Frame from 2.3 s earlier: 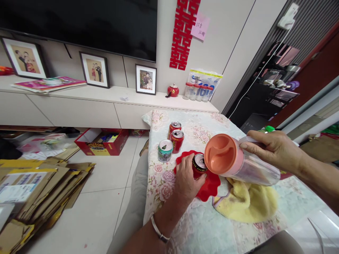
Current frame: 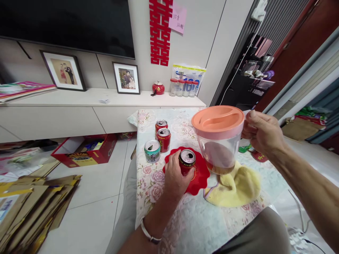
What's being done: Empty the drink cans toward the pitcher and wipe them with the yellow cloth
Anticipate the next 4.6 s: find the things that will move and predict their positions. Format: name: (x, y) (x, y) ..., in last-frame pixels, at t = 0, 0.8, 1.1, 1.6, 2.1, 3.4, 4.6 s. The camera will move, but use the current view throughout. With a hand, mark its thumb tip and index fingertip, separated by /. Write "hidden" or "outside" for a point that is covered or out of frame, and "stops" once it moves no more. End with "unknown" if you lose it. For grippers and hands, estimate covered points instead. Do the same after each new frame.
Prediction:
clear pitcher with orange lid: (219, 140) (221, 125) (221, 126) (225, 134) (224, 129) (211, 129) (211, 129)
red can with black rim: (186, 162) (187, 162) (187, 163) (186, 164) (186, 164) (186, 163) (194, 169)
yellow cloth: (235, 187) (235, 187) (235, 187) (235, 187) (235, 187) (231, 186) (236, 170)
left hand: (188, 167)/(181, 151) (188, 167)/(181, 151) (187, 168)/(181, 150) (186, 167)/(181, 151) (189, 169)/(181, 153) (188, 168)/(179, 152) (202, 173)/(191, 156)
right hand: (244, 113)/(254, 127) (251, 106)/(257, 122) (254, 108)/(254, 128) (253, 121)/(261, 137) (252, 117)/(258, 131) (225, 158)/(231, 166) (207, 162)/(205, 162)

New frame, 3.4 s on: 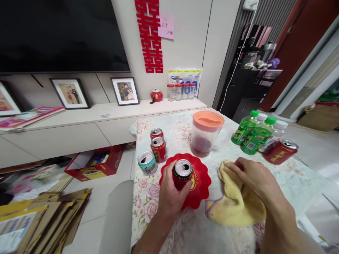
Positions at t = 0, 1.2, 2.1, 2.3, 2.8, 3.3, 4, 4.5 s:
red can with black rim: (182, 174) (192, 181) (195, 182) (195, 182) (192, 182) (192, 182) (187, 179) (186, 178)
yellow cloth: (236, 200) (236, 183) (235, 182) (236, 182) (237, 185) (234, 188) (226, 202) (231, 193)
left hand: (185, 179)/(175, 162) (202, 184)/(187, 166) (202, 183)/(193, 167) (201, 184)/(191, 167) (199, 183)/(187, 166) (201, 187)/(190, 167) (197, 183)/(181, 165) (191, 188)/(180, 164)
right hand: (227, 164)/(236, 174) (202, 174)/(200, 174) (205, 177)/(203, 183) (206, 179)/(204, 184) (203, 182)/(203, 194) (209, 187)/(206, 198) (204, 168)/(200, 170) (197, 180)/(192, 183)

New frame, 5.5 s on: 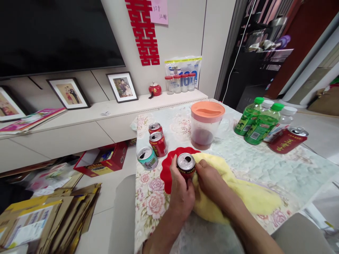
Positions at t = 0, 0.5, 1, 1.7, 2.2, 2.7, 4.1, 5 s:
red can with black rim: (186, 167) (186, 169) (185, 168) (186, 169) (186, 170) (190, 173) (185, 170) (185, 168)
yellow cloth: (232, 187) (220, 198) (231, 187) (216, 196) (230, 187) (213, 196) (228, 187) (216, 199)
left hand: (189, 179)/(176, 156) (193, 175)/(177, 157) (189, 177)/(176, 158) (192, 172)/(179, 156) (190, 178)/(178, 156) (193, 174)/(184, 156) (190, 179)/(176, 156) (189, 174)/(178, 157)
right hand: (199, 173)/(192, 173) (198, 166)/(192, 155) (199, 170)/(193, 172) (198, 168)/(193, 157) (199, 171)/(194, 174) (209, 166)/(197, 163) (200, 172)/(193, 176) (198, 166)/(191, 157)

